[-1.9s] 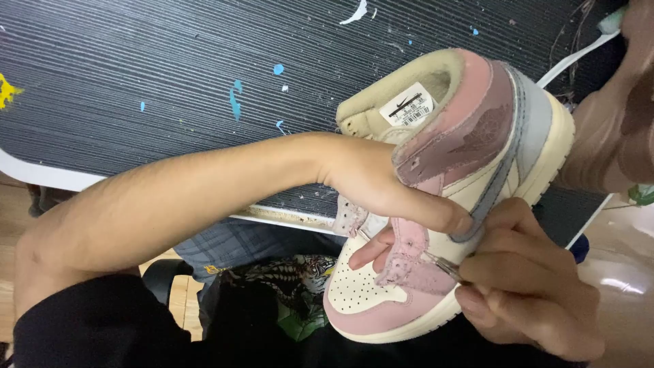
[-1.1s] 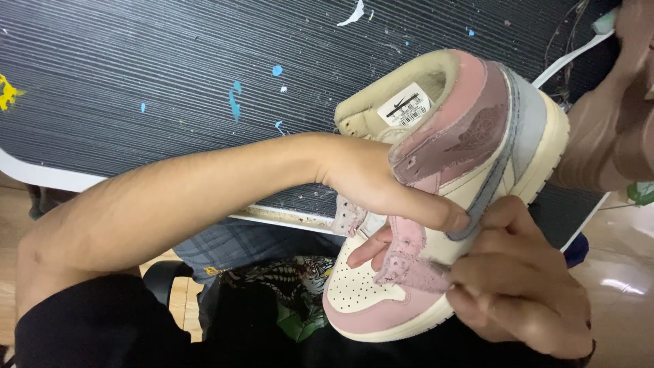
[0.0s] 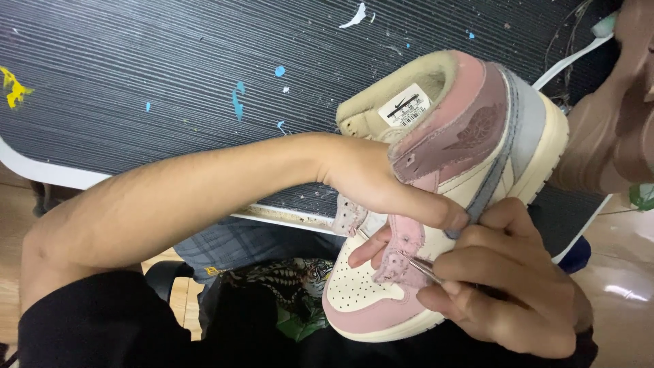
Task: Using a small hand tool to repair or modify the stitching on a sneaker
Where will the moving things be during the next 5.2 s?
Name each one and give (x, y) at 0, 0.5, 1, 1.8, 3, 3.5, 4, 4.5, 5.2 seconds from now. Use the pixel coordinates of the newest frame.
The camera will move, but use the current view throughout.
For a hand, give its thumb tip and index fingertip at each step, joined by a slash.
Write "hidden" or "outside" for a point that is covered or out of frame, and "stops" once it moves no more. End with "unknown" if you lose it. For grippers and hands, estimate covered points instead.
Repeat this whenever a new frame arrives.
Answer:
thin detail paintbrush: (456, 286) (459, 284) (475, 291) (465, 295) (464, 287) (458, 286) (466, 287) (457, 288) (457, 290)
left hand: (461, 220)/(450, 231) (459, 225)/(436, 236) (462, 230)/(432, 256) (457, 225)/(431, 247) (457, 224)/(438, 234) (453, 225)/(431, 241) (455, 225)/(428, 247) (453, 222)/(419, 231) (455, 222)/(425, 230)
right hand: (425, 292)/(460, 290) (429, 277)/(476, 299) (452, 285)/(482, 299) (441, 269)/(463, 298) (448, 285)/(506, 303) (431, 289)/(489, 300) (435, 281)/(474, 290) (430, 285)/(468, 292) (435, 279)/(478, 296)

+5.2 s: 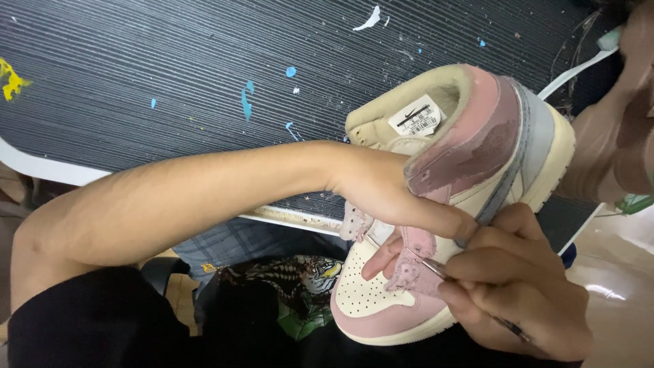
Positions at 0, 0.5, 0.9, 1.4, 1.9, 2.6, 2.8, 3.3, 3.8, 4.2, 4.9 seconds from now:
thin detail paintbrush: (470, 295) (466, 296) (473, 297) (472, 296) (470, 297) (478, 296) (479, 295) (475, 294) (488, 297) (489, 299) (492, 301)
left hand: (471, 228)/(439, 235) (467, 234)/(432, 260) (468, 227)/(434, 229) (472, 230)/(449, 247) (468, 233)/(442, 250) (474, 237)/(437, 255) (473, 236)/(447, 261) (474, 231)/(456, 242) (475, 232)/(454, 248) (473, 231)/(456, 240) (475, 233)/(449, 251)
right hand: (447, 284)/(493, 303) (440, 287)/(491, 307) (448, 283)/(493, 302) (440, 286)/(493, 307) (444, 289)/(488, 297) (454, 288)/(501, 305) (453, 290)/(500, 306) (452, 286)/(493, 298) (454, 286)/(502, 302) (467, 289)/(500, 304) (468, 292)/(512, 307)

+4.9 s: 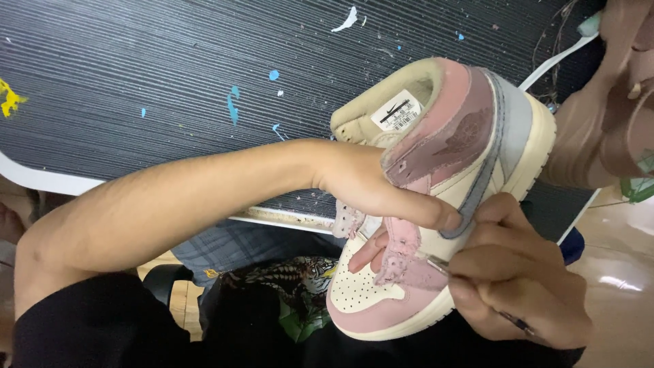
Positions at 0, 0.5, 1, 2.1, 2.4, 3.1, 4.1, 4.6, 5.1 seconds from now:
thin detail paintbrush: (476, 291) (482, 290) (474, 281) (481, 269) (479, 270) (489, 278) (484, 280) (483, 281) (467, 291)
left hand: (457, 224)/(435, 244) (456, 222)/(441, 233) (455, 220)/(431, 238) (447, 224)/(443, 249) (449, 222)/(436, 250) (451, 225)/(437, 249) (451, 224)/(427, 254) (449, 227)/(439, 254) (447, 228)/(428, 258)
right hand: (453, 283)/(496, 296) (447, 273)/(486, 292) (449, 262)/(490, 289) (453, 264)/(486, 269) (453, 263)/(490, 272) (456, 269)/(494, 276) (453, 273)/(493, 281) (458, 273)/(491, 283) (438, 277)/(473, 296)

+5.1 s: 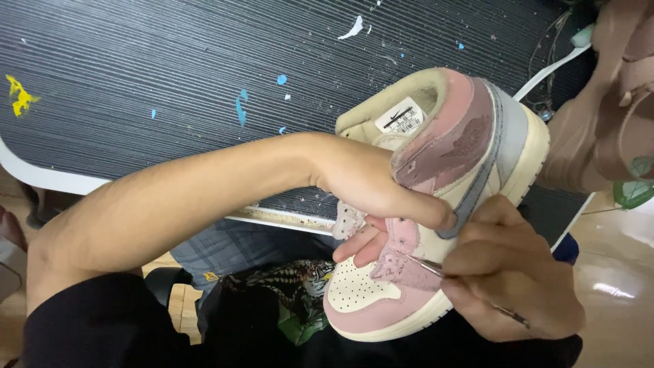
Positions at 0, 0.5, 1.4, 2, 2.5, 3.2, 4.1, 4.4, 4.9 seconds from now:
thin detail paintbrush: (468, 289) (473, 289) (455, 285) (453, 284) (454, 284) (456, 279) stops
left hand: (449, 228)/(429, 257) (448, 226)/(430, 255) (447, 226)/(416, 251) (444, 227)/(415, 256) (447, 230)/(415, 260) (440, 225)/(414, 254) (437, 224)/(411, 241) (437, 227)/(410, 247) (434, 229)/(413, 247)
right hand: (440, 276)/(473, 294) (440, 278)/(482, 293) (434, 281)/(469, 292) (417, 286)/(464, 290) (425, 274)/(482, 298) (422, 274)/(463, 286) (430, 264)/(466, 274) stops

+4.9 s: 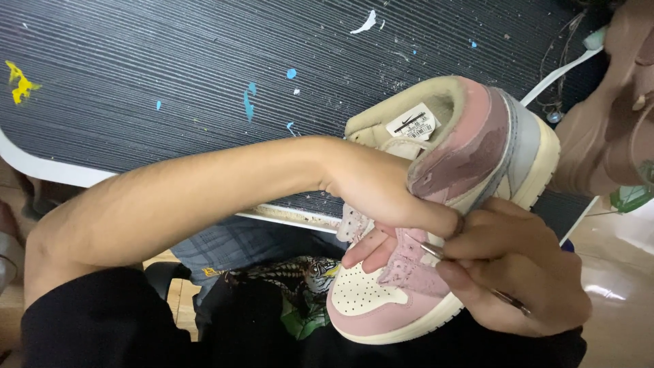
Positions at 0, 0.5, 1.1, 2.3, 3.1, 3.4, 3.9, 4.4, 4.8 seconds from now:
left hand: (447, 229)/(424, 247) (449, 226)/(421, 239) (447, 228)/(423, 260) (451, 227)/(418, 232) (449, 228)/(413, 233) (447, 232)/(417, 241) (449, 231)/(417, 241) (447, 232)/(415, 250) (447, 232)/(428, 254)
right hand: (436, 266)/(480, 278) (436, 265)/(475, 276) (431, 266)/(478, 279) (434, 270)/(476, 279) (439, 266)/(479, 281) (435, 261)/(477, 282) (442, 262)/(484, 287) (434, 276)/(490, 295) (441, 271)/(483, 287)

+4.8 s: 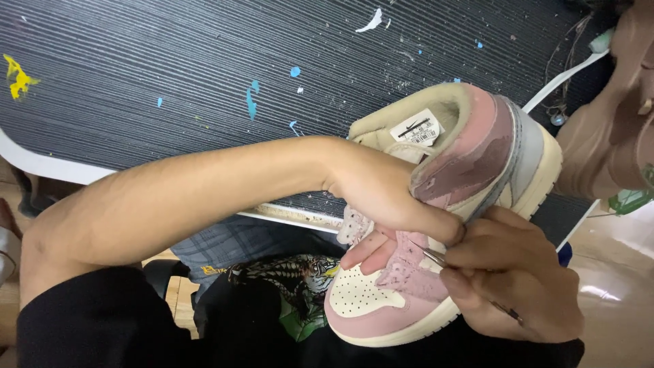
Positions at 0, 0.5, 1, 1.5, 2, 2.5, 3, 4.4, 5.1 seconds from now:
thin detail paintbrush: (466, 282) (471, 287) (470, 288) (467, 291) (460, 289) (467, 289) (468, 291) (472, 289) (496, 294)
right hand: (445, 273)/(488, 290) (446, 279)/(495, 294) (444, 280)/(488, 296) (440, 279)/(488, 300) (430, 284)/(490, 300) (437, 292)/(500, 302) (439, 288)/(503, 305) (448, 284)/(485, 290) (469, 293)/(495, 295)

